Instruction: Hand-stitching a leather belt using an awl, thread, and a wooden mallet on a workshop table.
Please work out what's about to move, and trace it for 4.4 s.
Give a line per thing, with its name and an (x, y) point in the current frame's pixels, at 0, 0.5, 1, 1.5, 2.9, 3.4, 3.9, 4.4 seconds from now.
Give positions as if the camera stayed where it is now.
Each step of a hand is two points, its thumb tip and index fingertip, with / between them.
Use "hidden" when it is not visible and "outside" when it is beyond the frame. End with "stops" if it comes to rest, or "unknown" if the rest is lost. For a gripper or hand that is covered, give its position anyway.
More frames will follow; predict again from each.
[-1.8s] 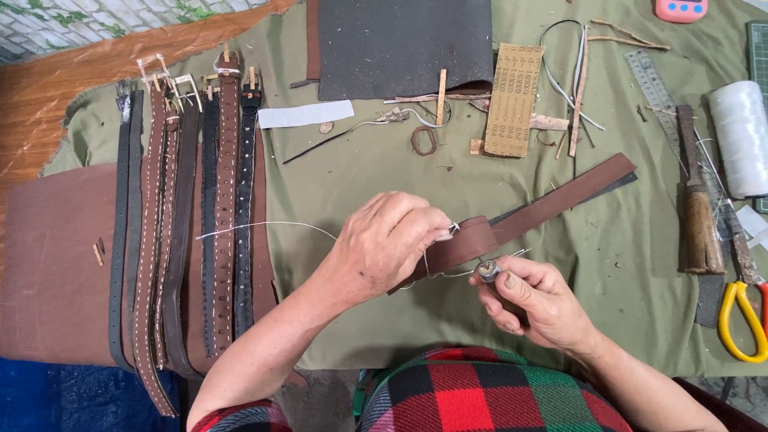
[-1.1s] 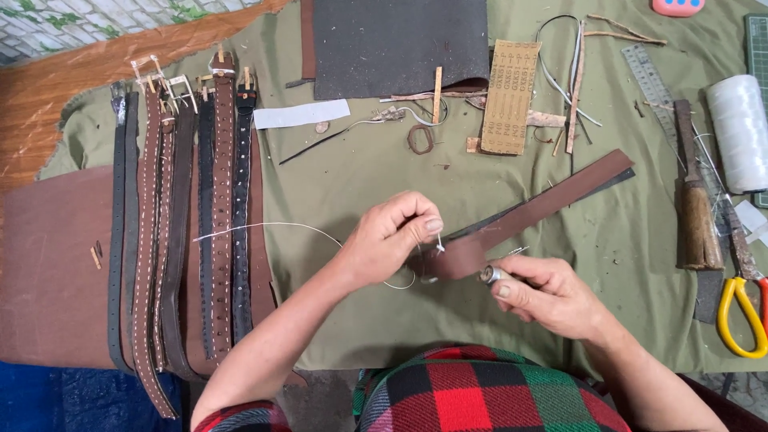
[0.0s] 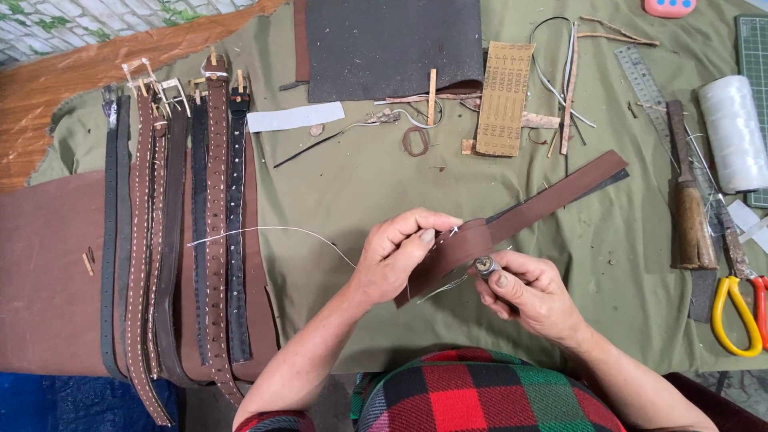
brown leather strap with black backing: (478, 236) (478, 246) (475, 248) (492, 250) (498, 166) (481, 174) (449, 157) (454, 161)
wooden-handled awl: (486, 265) (492, 275) (482, 280) (509, 275) (494, 207) (498, 219) (483, 219) (500, 206)
white stitching thread: (318, 236) (317, 238) (317, 241) (320, 243) (376, 289) (374, 289) (366, 273) (373, 266)
left hand: (432, 229)/(455, 224) (450, 246)/(455, 233) (447, 253)/(455, 243) (450, 256)/(463, 246) (474, 155)/(474, 147) (453, 159)/(459, 154) (412, 171)/(414, 132) (437, 166)/(442, 131)
right hand: (494, 272)/(474, 276) (496, 284)/(482, 284) (497, 274)/(474, 290) (503, 289)/(503, 254) (501, 208)/(491, 219) (509, 218)/(489, 229) (471, 229)/(483, 209) (485, 212)/(499, 199)

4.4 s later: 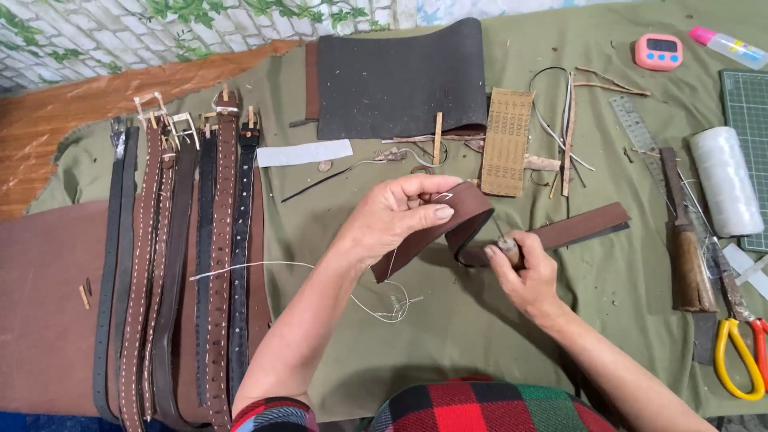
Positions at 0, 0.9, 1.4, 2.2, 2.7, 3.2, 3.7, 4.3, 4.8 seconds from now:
brown leather strap with black backing: (470, 210) (509, 212) (485, 218) (474, 240) (466, 241) (472, 246) (467, 249) stops
white stitching thread: (390, 312) (355, 229) (366, 230) (365, 233) stops
left hand: (455, 215)/(458, 180) (451, 222)/(452, 202) (461, 184)/(474, 222) (457, 209)/(459, 232) (444, 200)/(427, 238) (456, 210)/(457, 234) stops
right hand: (492, 251)/(506, 238) (499, 192)/(500, 186) (489, 231)/(489, 217) (513, 212)/(511, 192) (538, 194)/(541, 176) (488, 220)/(493, 205) (475, 229)/(478, 215) (504, 222)/(507, 198) (482, 225)/(488, 204)

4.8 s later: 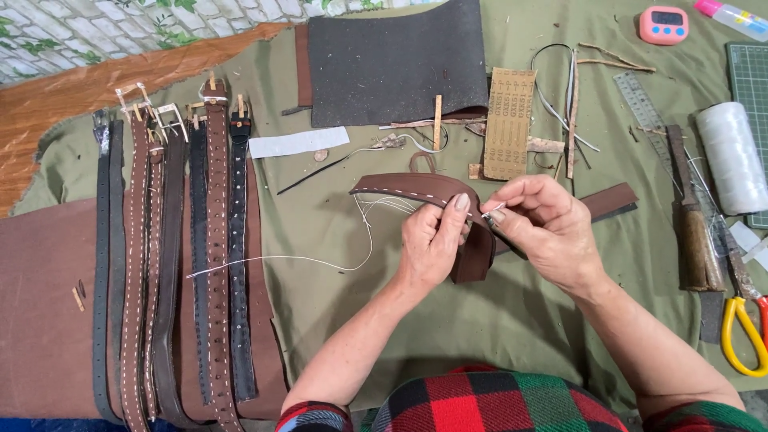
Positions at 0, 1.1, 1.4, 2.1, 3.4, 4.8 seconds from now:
brown leather strap with black backing: (478, 242) (483, 238) (477, 237) (465, 240) (482, 253) (538, 232)
white stitching thread: (367, 230) (369, 231) (373, 234) (371, 246) (300, 269) (343, 228)
left hand: (464, 197)/(466, 228) (463, 197)/(458, 212) (454, 190)/(436, 222) (433, 187)/(418, 225) (419, 248)/(373, 207) (416, 249)/(401, 259)
right hand: (493, 215)/(498, 192) (502, 227)/(503, 216) (540, 220)/(532, 202) (545, 259)/(534, 245) (489, 258)/(482, 272) (574, 211)/(571, 179)

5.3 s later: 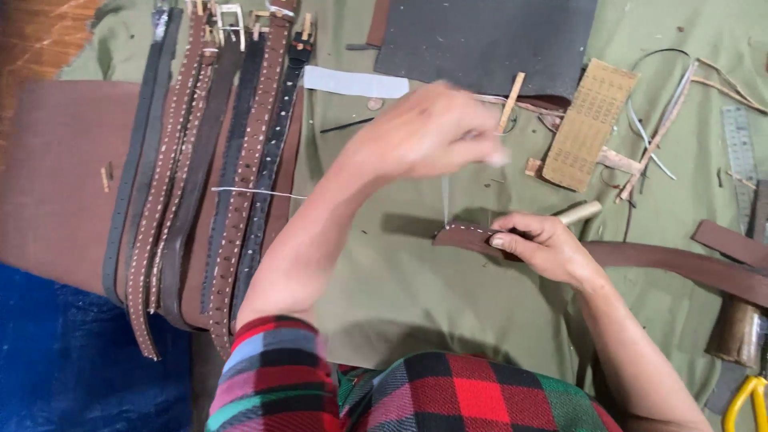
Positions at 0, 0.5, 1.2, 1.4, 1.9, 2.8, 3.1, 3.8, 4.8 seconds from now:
brown leather strap with black backing: (612, 254) (622, 251) (512, 239) (503, 253) (495, 297) (471, 295) (485, 305) (467, 323) (522, 271)
white stitching thread: (445, 198) (482, 148) (478, 132) (472, 133) (425, 164) stops
left hand: (496, 154)/(485, 160) (480, 139)/(478, 126) (463, 137)/(466, 144) (459, 138)/(464, 144) (438, 129)/(446, 136) (450, 137)/(451, 148) (419, 118)/(426, 126) (436, 129)/(438, 138) (375, 102)/(416, 107)
right hand: (497, 240)/(489, 232) (526, 194)/(528, 190) (460, 160)/(475, 187) (466, 175)/(473, 197) (480, 252)/(488, 277) (457, 207)/(461, 226) (470, 257)/(471, 274) (443, 183)/(447, 204) (477, 215)/(475, 208)

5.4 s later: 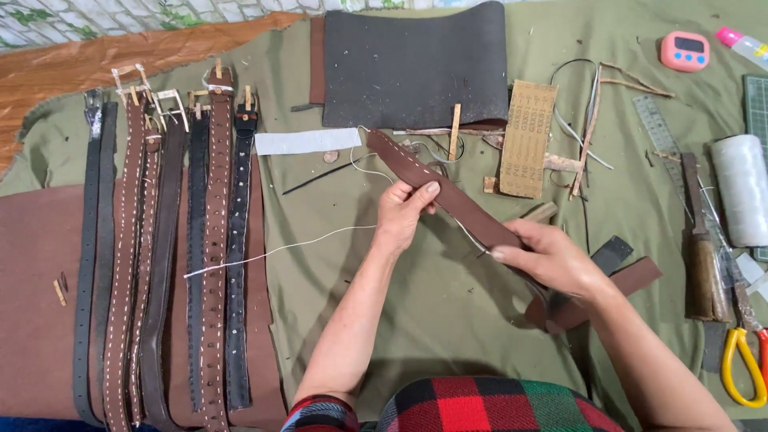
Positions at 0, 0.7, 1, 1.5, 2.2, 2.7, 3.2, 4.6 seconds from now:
brown leather strap with black backing: (522, 266) (569, 223) (547, 215) (543, 215) (545, 215) (542, 215) (543, 215) (555, 225)
wooden-handled awl: (535, 217) (535, 217) (535, 217) (500, 236) (491, 231) (485, 226) (481, 226) (537, 209)
left hand: (437, 185)/(434, 183) (454, 190)/(446, 187) (455, 196)/(448, 183) (456, 196)/(450, 185) (459, 198)/(452, 190) (458, 199)/(451, 192) (458, 200)/(452, 192) (460, 206)/(448, 179)

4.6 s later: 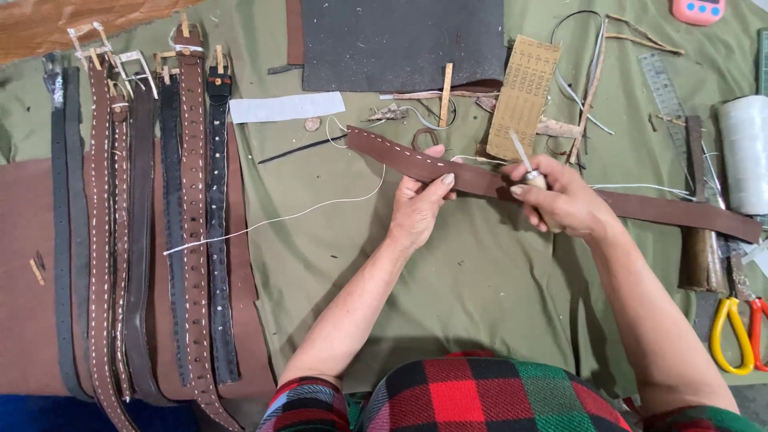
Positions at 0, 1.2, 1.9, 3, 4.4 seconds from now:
brown leather strap with black backing: (552, 197) (581, 225) (603, 228) (595, 228) (595, 228)
wooden-handled awl: (534, 180) (624, 206) (562, 277) (571, 197) (545, 197)
left hand: (453, 177)/(441, 148) (303, 200)/(290, 174) (475, 233)/(476, 227) (472, 235)/(465, 214) (472, 232)/(467, 217)
right hand: (515, 190)/(516, 178) (603, 222)/(616, 190) (560, 288)/(553, 274) (518, 207)/(523, 204) (501, 205)/(505, 207)

